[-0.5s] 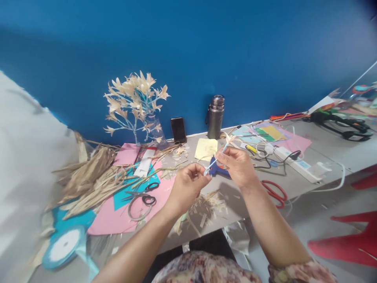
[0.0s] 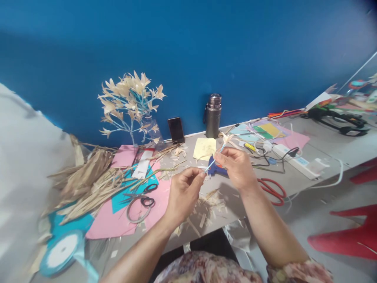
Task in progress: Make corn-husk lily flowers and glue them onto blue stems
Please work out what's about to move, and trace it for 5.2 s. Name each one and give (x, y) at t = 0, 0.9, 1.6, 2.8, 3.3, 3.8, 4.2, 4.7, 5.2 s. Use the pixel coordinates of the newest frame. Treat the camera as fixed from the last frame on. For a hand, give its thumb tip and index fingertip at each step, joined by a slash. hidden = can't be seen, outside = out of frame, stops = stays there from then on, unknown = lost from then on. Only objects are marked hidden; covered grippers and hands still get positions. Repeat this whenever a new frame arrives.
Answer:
corn-husk lily on a blue stem: (219, 153) (210, 171) (159, 155) (165, 154) (165, 154) (171, 159) (181, 165) (168, 158) (174, 160)
left hand: (205, 173)/(204, 181) (195, 200)/(194, 204) (159, 173)/(156, 176) (165, 176)/(162, 177) (163, 176)/(162, 178) (166, 179)/(164, 180) (171, 183)/(170, 185) (164, 179)/(163, 180) (168, 180)/(166, 182)
right hand: (212, 156)/(217, 162) (206, 176)/(204, 178) (170, 178)/(171, 184) (170, 195)/(167, 197) (171, 181)/(174, 193) (175, 174)/(173, 179) (172, 173)/(178, 176) (174, 169)/(176, 169) (173, 171)/(177, 172)

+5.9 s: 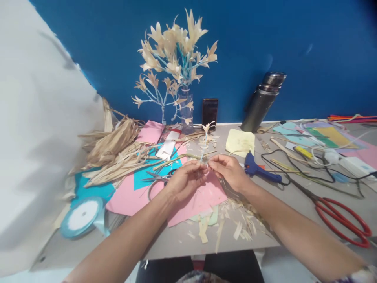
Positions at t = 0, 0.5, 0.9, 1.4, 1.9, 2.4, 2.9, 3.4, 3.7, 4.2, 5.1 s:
corn-husk lily on a blue stem: (205, 143) (203, 143) (201, 141) (208, 143) (196, 136) (202, 134) (211, 146) (212, 154) (250, 199) (237, 201) (225, 152)
left hand: (202, 166)/(200, 166) (203, 167)/(201, 168) (201, 165)/(200, 166) (203, 167)/(203, 169) (196, 160)/(194, 161) (195, 159)/(194, 164) (200, 164)/(202, 169) (195, 166)/(202, 172) (215, 191)/(219, 199) (211, 188)/(214, 199) (202, 171)/(205, 178)
right hand: (208, 161)/(209, 165) (201, 171)/(203, 176) (217, 160)/(217, 165) (212, 163)/(215, 169) (212, 178)/(218, 185) (216, 158)/(216, 163) (208, 166)/(207, 165) (208, 173)/(210, 182) (214, 170)/(220, 177) (219, 180)/(227, 189) (219, 193)/(223, 200)

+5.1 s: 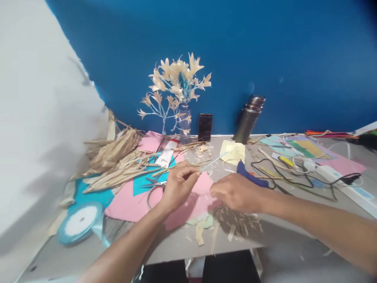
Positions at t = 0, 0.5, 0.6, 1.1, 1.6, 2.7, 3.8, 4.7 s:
corn-husk lily on a blue stem: (218, 158) (216, 157) (217, 165) (217, 165) (218, 166) (235, 192) (241, 189) (213, 157)
left hand: (199, 175)/(202, 181) (200, 174)/(201, 181) (200, 179)/(202, 187) (199, 177)/(201, 185) (199, 178)/(202, 185) (205, 189)/(209, 197) (210, 194)/(212, 200) (199, 175)/(200, 178)
right hand: (214, 195)/(217, 202) (210, 190)/(214, 197) (210, 197)/(212, 202) (216, 197)/(219, 204) (218, 191)/(224, 200) (223, 173)/(231, 180) (221, 168)/(229, 176) (217, 195)/(223, 203)

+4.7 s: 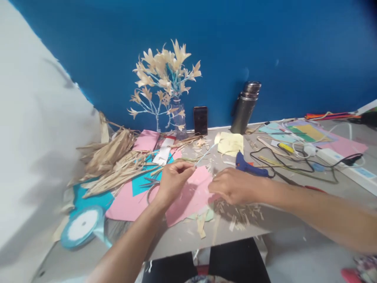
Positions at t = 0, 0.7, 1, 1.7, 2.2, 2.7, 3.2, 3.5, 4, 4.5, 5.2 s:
corn-husk lily on a blue stem: (209, 150) (221, 154) (227, 156) (214, 156) (209, 157) (203, 162) (206, 166) (207, 162) (215, 162) (209, 162) (210, 171)
left hand: (195, 170)/(197, 172) (199, 182)/(206, 189) (205, 178)/(205, 180) (206, 175)/(203, 178) (201, 174)/(200, 174) (193, 173)/(197, 178) (201, 172)/(199, 175) (197, 173)/(199, 181) (203, 174)/(203, 181) (201, 172)/(198, 179) (203, 179)/(202, 186)
right hand: (216, 188)/(222, 195) (214, 175)/(216, 182) (219, 172)/(228, 180) (217, 176)/(211, 178) (209, 161)/(208, 167) (205, 168)/(206, 172) (206, 165)/(206, 169) (209, 161)/(209, 165) (210, 159)/(210, 163) (207, 161)/(207, 166) (206, 164)/(205, 169)

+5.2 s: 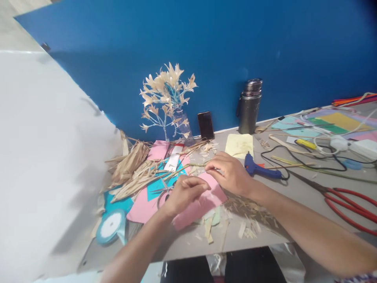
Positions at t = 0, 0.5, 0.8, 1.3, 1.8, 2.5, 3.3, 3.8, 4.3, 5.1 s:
corn-husk lily on a blue stem: (212, 175) (201, 181) (208, 175) (200, 182) (202, 184) (205, 185) (204, 187) (203, 185) (202, 184) (208, 164)
left hand: (205, 184)/(205, 191) (201, 183)/(198, 192) (205, 180)/(206, 188) (198, 186)/(198, 190) (203, 189)/(204, 191) (203, 189)/(205, 190) (201, 189)/(200, 196) (202, 192)/(200, 197) (202, 189)/(197, 194) (203, 180)/(200, 186)
right hand: (207, 169)/(206, 174) (203, 178)/(203, 182) (205, 171)/(206, 175) (203, 179)/(201, 183) (203, 181)/(200, 184) (203, 178)/(204, 180) (202, 182)/(206, 185) (201, 180)/(204, 184) (202, 180)/(205, 185) (198, 174)/(205, 178)

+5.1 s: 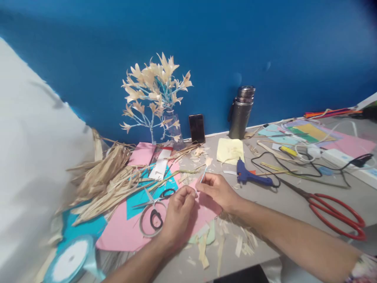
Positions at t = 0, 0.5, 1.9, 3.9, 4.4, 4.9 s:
corn-husk lily on a blue stem: (204, 174) (215, 169) (165, 253) outside (183, 255) (180, 229)
left hand: (198, 192)/(195, 199) (193, 188)/(195, 194) outside outside (190, 271)/(188, 269) (186, 244)/(184, 241)
right hand: (194, 186)/(200, 190) (199, 184)/(207, 189) (194, 215)/(198, 219) unknown

